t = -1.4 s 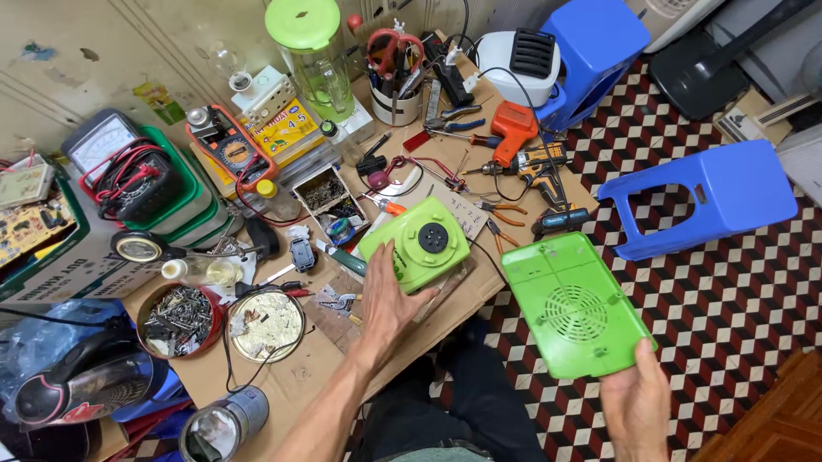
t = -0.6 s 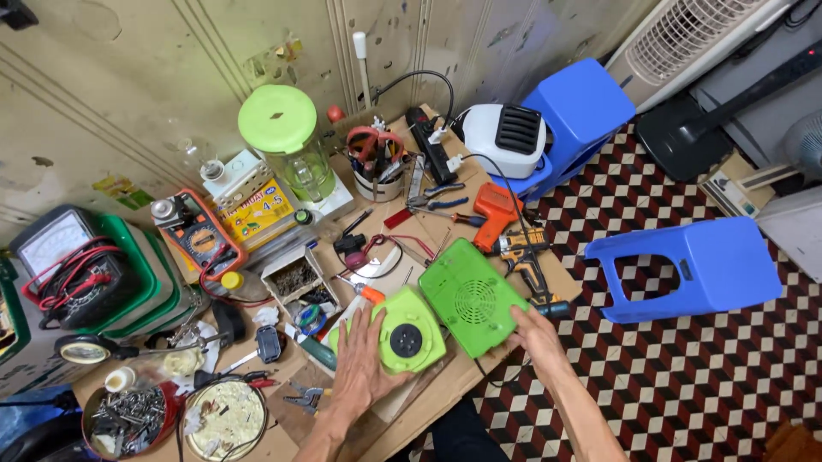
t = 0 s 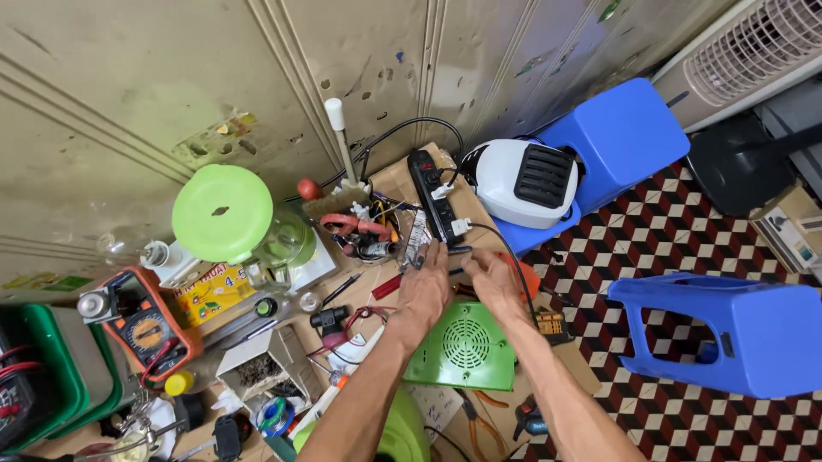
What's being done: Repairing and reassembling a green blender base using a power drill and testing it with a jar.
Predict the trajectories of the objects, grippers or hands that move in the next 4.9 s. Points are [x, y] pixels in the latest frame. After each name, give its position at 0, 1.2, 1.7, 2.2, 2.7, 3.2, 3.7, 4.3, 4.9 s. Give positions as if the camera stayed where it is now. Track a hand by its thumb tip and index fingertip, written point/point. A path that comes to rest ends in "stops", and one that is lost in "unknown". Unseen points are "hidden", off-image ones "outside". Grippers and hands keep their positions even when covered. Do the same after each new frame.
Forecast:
light green blender base: [392, 430] [392, 430] [368, 459] [370, 460] outside outside outside outside outside
green vented bottom cover: [462, 345] [462, 345] [456, 348] outside outside outside outside outside outside
white plug with black cord: [461, 227] [492, 251] [454, 280] stops
left hand: [445, 283]/[440, 245] [440, 301]/[440, 271] outside/[328, 450] outside/[352, 443] outside/[343, 435] outside outside outside outside
right hand: [467, 259]/[473, 251] [500, 250]/[495, 247] [516, 359]/[521, 361] outside/[559, 461] outside outside outside outside outside

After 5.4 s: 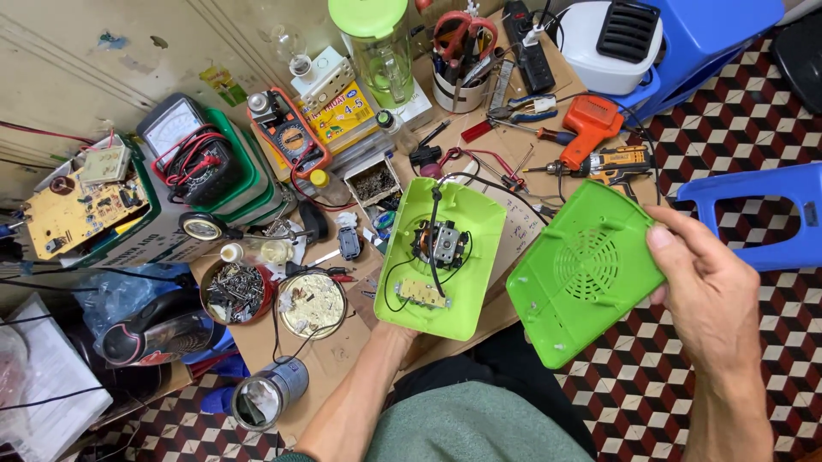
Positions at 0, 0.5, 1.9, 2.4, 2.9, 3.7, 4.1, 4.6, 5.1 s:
light green blender base: [439, 258] [443, 259] [476, 265] [489, 267] [497, 265] [491, 266] [497, 270] [495, 274] [485, 270]
green vented bottom cover: [587, 271] [569, 317] [513, 281] [521, 290] [539, 288] [539, 295] [547, 299] [537, 298] [518, 293]
left hand: [390, 266]/[415, 260] [411, 259]/[434, 250] [424, 258]/[468, 252] [433, 265]/[473, 258] [445, 263]/[475, 235] [433, 280]/[460, 235] [447, 287]/[468, 234] [449, 278]/[471, 244] [441, 261]/[470, 251]
right hand: [656, 234]/[644, 212] [628, 239]/[628, 224] [493, 311]/[562, 238] [521, 318]/[567, 245] [531, 319]/[572, 236] [523, 342]/[556, 244] [536, 349]/[565, 246] [550, 325]/[574, 233] [543, 280]/[555, 220]

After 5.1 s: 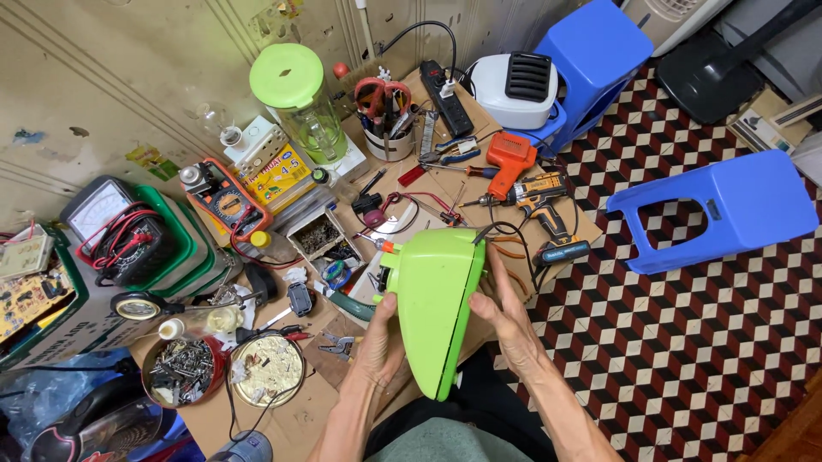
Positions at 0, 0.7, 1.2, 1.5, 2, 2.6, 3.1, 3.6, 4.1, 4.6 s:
light green blender base: [433, 302] [433, 303] [420, 284] [427, 277] [427, 269] [440, 256] [432, 273] [438, 273] [475, 271] [451, 272]
green vented bottom cover: [464, 318] [459, 318] [445, 292] [454, 285] hidden hidden hidden hidden hidden hidden
left hand: [390, 300]/[422, 286] [393, 290]/[422, 278] [382, 273]/[411, 264] [389, 269]/[416, 266] [416, 252]/[413, 242] [408, 255]/[386, 229] [387, 306]/[405, 295] [412, 315]/[406, 302] [481, 306]/[434, 262] [471, 301]/[422, 266]
right hand: [478, 303]/[489, 246] [475, 301]/[479, 253] [450, 261]/[456, 246] [459, 252]/[441, 255] [437, 259]/[430, 252] [470, 241]/[460, 230] [475, 259]/[454, 244] [495, 250]/[469, 245] [545, 253]/[501, 247] [515, 272]/[518, 226]

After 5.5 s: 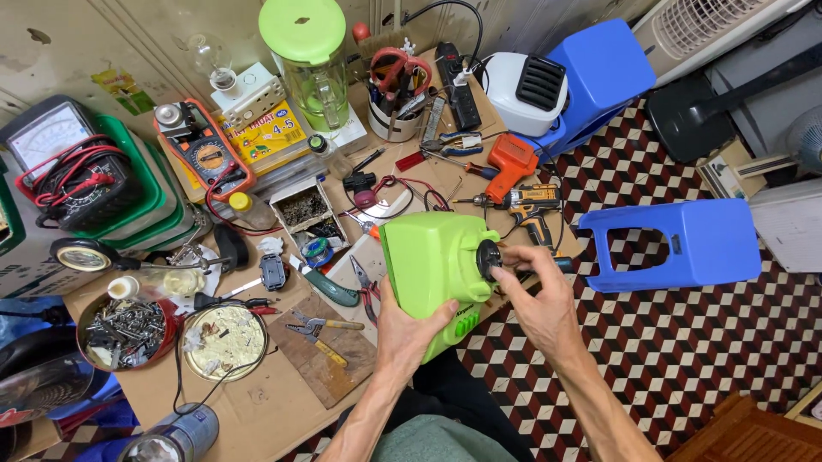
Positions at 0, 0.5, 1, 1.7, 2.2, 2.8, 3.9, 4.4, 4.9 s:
light green blender base: [437, 273] [431, 264] [437, 260] [460, 281] [484, 291] [441, 300] [446, 284] [436, 266] [425, 274]
left hand: [454, 304]/[412, 271] [450, 298]/[404, 262] [455, 304]/[404, 260] [458, 331]/[414, 269] [474, 345]/[433, 253] [434, 338]/[404, 267] [381, 306]/[395, 301] [443, 285]/[397, 267] [419, 270]/[417, 266]
right hand: [496, 274]/[504, 253] [500, 265]/[485, 239] [494, 254]/[492, 233] [530, 252]/[484, 255] [556, 250]/[491, 243] [499, 268]/[471, 257] [451, 303]/[474, 272] [437, 291]/[467, 254] [426, 308]/[428, 271]

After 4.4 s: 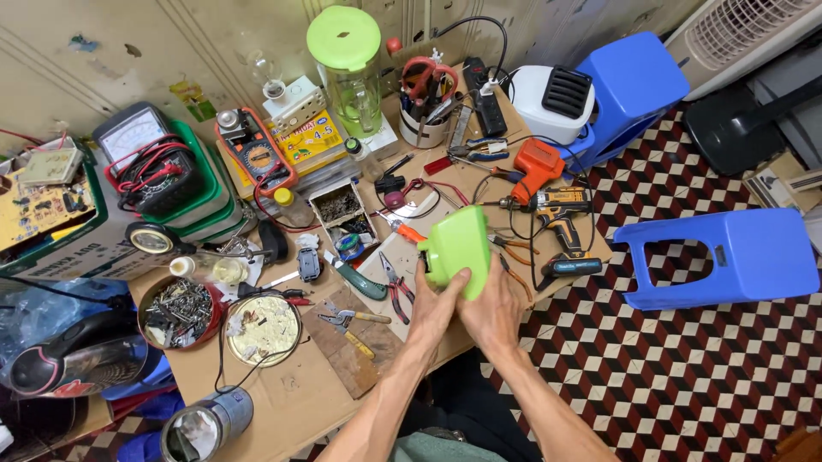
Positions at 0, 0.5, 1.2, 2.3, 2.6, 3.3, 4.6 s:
light green blender base: [457, 252] [443, 260] [433, 265] [439, 295] [434, 309] [436, 288] [436, 288]
green vented bottom cover: hidden [453, 252] [436, 262] [437, 292] [433, 306] [441, 282] [441, 282]
left hand: [464, 272]/[422, 256] [441, 257]/[441, 256] [407, 275]/[413, 278] [404, 316]/[388, 317] [386, 348]/[378, 344] [281, 350]/[267, 344] [266, 372]/[275, 357]
right hand: [458, 279]/[489, 245] [448, 296]/[450, 259] [429, 314]/[430, 278] [457, 283]/[445, 270] [445, 331]/[436, 321] [412, 334]/[409, 320] [355, 369]/[355, 357]

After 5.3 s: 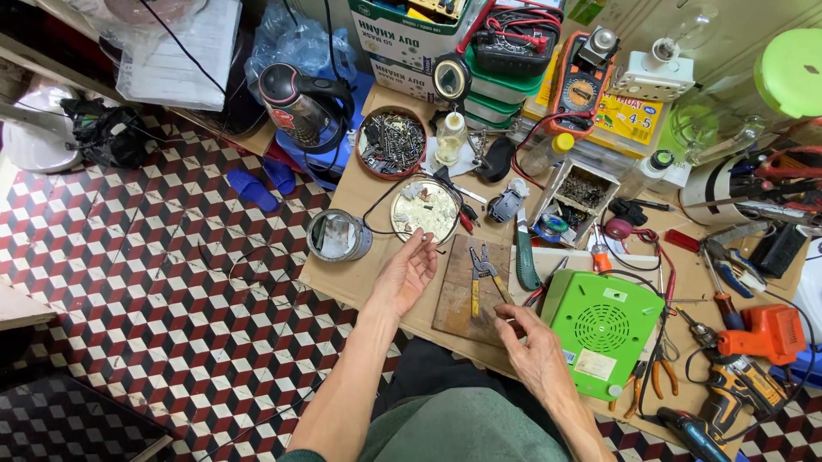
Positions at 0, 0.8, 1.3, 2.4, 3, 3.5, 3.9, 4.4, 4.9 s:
orange and black power drill: [736, 388] [736, 388] [736, 388] [736, 388] [736, 388] [736, 388] [736, 388] [743, 396] [733, 444]
left hand: [418, 233]/[430, 237] [419, 236]/[429, 232] [411, 235]/[427, 235] [443, 240]/[436, 235] [436, 246]/[424, 245] [455, 230]/[451, 229] [587, 293]/[584, 289] [641, 372]/[632, 369] [639, 373]/[632, 371]
right hand: [499, 323]/[499, 310] [498, 326]/[500, 312] [499, 327]/[499, 315] [545, 367]/[545, 356] [541, 360]/[542, 348] [605, 390]/[605, 378] outside [702, 415]/[737, 422] [746, 444]/[731, 451]

